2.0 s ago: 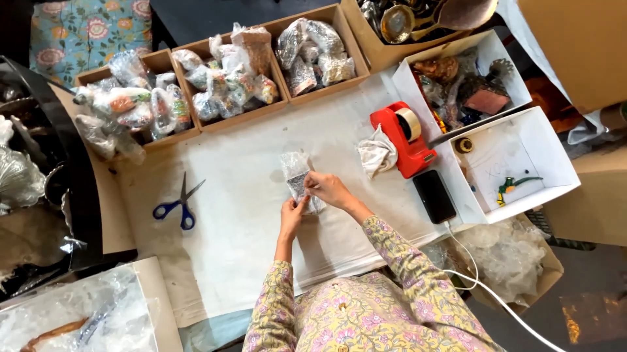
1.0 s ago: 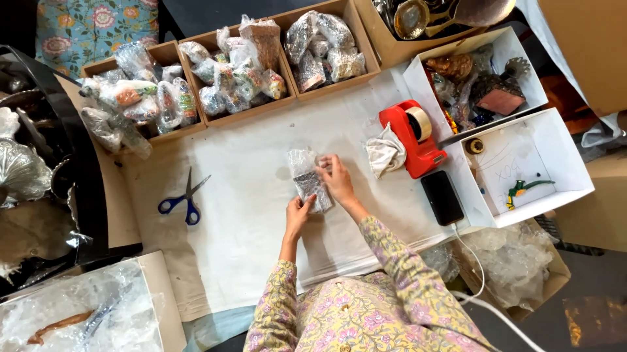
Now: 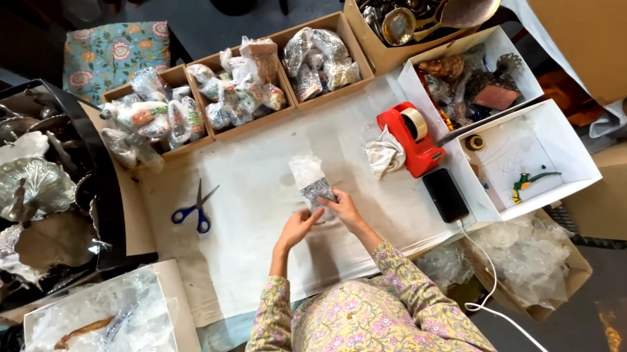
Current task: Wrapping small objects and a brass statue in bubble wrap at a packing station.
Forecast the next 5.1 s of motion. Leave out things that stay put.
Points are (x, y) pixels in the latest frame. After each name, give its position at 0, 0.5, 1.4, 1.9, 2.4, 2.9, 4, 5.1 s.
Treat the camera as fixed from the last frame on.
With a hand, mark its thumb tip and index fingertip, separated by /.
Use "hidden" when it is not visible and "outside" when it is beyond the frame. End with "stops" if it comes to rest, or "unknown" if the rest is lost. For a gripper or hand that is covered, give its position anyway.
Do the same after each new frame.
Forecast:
small bubble-wrapped packet: (312, 185) (307, 199) (328, 217) (319, 200) (316, 206) (319, 210) (317, 196) (311, 196)
left hand: (320, 213)/(312, 224) (301, 182)/(307, 179) (335, 224)/(317, 193) (320, 213)/(280, 197) (300, 189)/(285, 175) (314, 197)/(309, 188) (312, 194)/(313, 194) (313, 199)/(314, 201)
right hand: (320, 199)/(318, 196) (314, 212)/(311, 209) (326, 206)/(316, 206) (326, 198)/(317, 200) (319, 207)/(312, 204) (325, 197)/(315, 203) (323, 192)/(316, 192) (317, 195)/(313, 189)

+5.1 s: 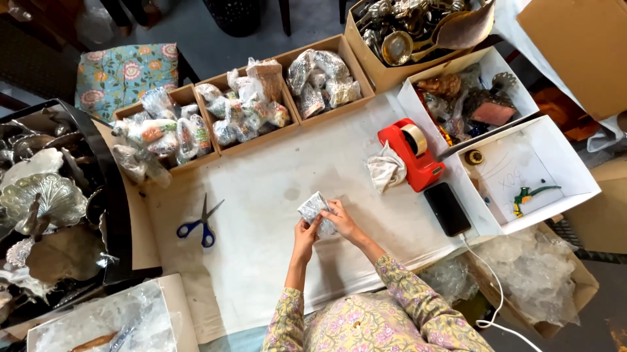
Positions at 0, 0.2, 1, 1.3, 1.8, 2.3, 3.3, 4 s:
right hand: (323, 210)/(319, 205) (325, 214)/(325, 202) (444, 178)/(455, 168) (448, 167)/(452, 160) (441, 166)/(446, 163) (443, 153)/(447, 155) (447, 178)/(456, 176) (448, 182)/(457, 181)

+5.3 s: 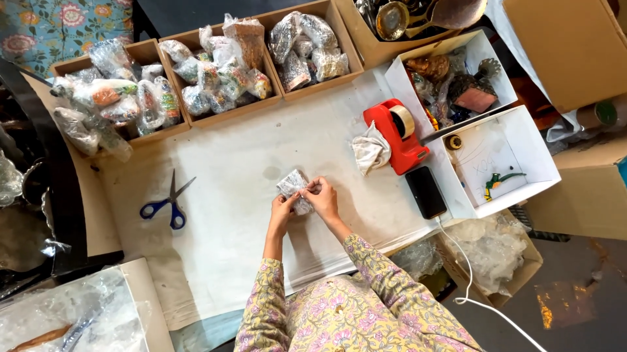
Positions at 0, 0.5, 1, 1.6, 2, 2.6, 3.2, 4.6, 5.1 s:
small bubble-wrapped packet: (295, 190) (293, 191) (293, 190) (291, 189) (275, 189) (273, 181) (286, 186) (307, 131) (303, 63)
left hand: (297, 192)/(299, 192) (297, 192)/(297, 195) (294, 190)/(294, 192) (292, 206)/(291, 182) (318, 184)/(310, 160) (318, 188)/(316, 165) (301, 196)/(296, 177) (273, 205)/(269, 199) (276, 205)/(274, 199)
right hand: (301, 189)/(309, 187) (296, 193)/(309, 190) (302, 188)/(308, 184) (320, 179)/(326, 176) (273, 184)/(272, 177) (269, 184)/(271, 176) (310, 169)/(309, 167) (321, 143)/(319, 140) (313, 97)/(320, 88)

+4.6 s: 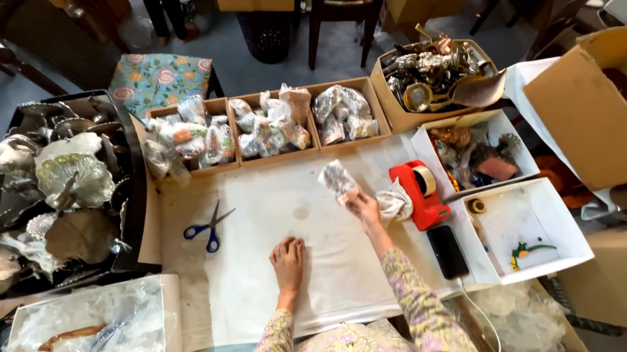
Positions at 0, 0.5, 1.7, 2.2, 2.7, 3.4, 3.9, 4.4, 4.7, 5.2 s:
small bubble-wrapped packet: (339, 182) (340, 127) stops
white cloth rag: (394, 203) (394, 203) (371, 241) (368, 249) (355, 248) (366, 233) (379, 228) (341, 221) (336, 229) (341, 231)
left hand: (300, 246)/(297, 240) (303, 246)/(301, 240) (309, 249)/(307, 244) (310, 246)/(310, 240) (349, 244)/(352, 234) (363, 239)/(364, 232) (376, 235)/(376, 228) (340, 231)/(345, 215) (336, 237)/(340, 227) (342, 236)/(345, 226)
right hand: (350, 195)/(349, 192) (347, 155)/(354, 148) (383, 240)/(383, 235) (371, 253)/(369, 245) (362, 246)/(358, 241) (383, 233)/(376, 227) (383, 227)/(385, 222) (407, 214)/(407, 209) (478, 165)/(475, 162) (446, 106)/(447, 99)

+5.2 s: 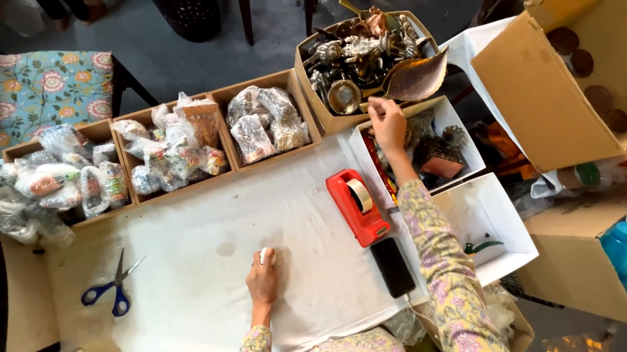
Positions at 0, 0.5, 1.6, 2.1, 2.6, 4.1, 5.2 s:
white cloth rag: (266, 255) (265, 256) (266, 253) (261, 252) (234, 275) (205, 259) (273, 267)
brass statue with round base: (344, 97) (341, 97) (380, 121) (307, 229) (263, 267) (236, 254) (234, 261)
left hand: (269, 260)/(270, 250) (267, 263)/(269, 250) (267, 260)/(268, 249) (264, 257)/(267, 248) (225, 264)/(242, 255) (208, 266)/(199, 247) (249, 275)/(213, 251)
right hand: (370, 107)/(370, 98) (348, 94)/(350, 78) (396, 134)/(390, 122) (328, 237)/(321, 225) (283, 267)/(278, 259) (241, 271)/(257, 242) (281, 271)/(280, 260)

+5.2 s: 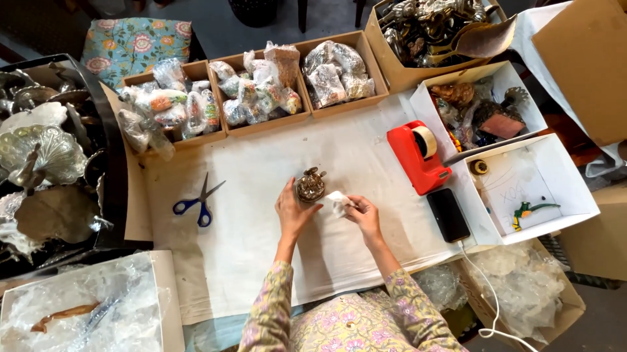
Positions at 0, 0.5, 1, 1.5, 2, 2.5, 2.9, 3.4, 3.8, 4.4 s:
white cloth rag: (338, 202) (345, 206) (343, 206) (309, 185) (319, 182) (316, 187) (309, 182) (310, 184) (314, 176) (307, 180)
left hand: (321, 202)/(292, 177) (323, 186)/(311, 190) (311, 182)/(298, 194) (310, 201)/(299, 184) stops
right hand: (346, 206)/(344, 197) (353, 207)/(351, 199) (350, 207)/(347, 196) (318, 186)/(307, 180) (328, 184)/(320, 181) (326, 187)/(319, 183) (321, 184)/(309, 181) (323, 184)/(312, 179) (323, 175)/(311, 168) (316, 178)/(307, 178)

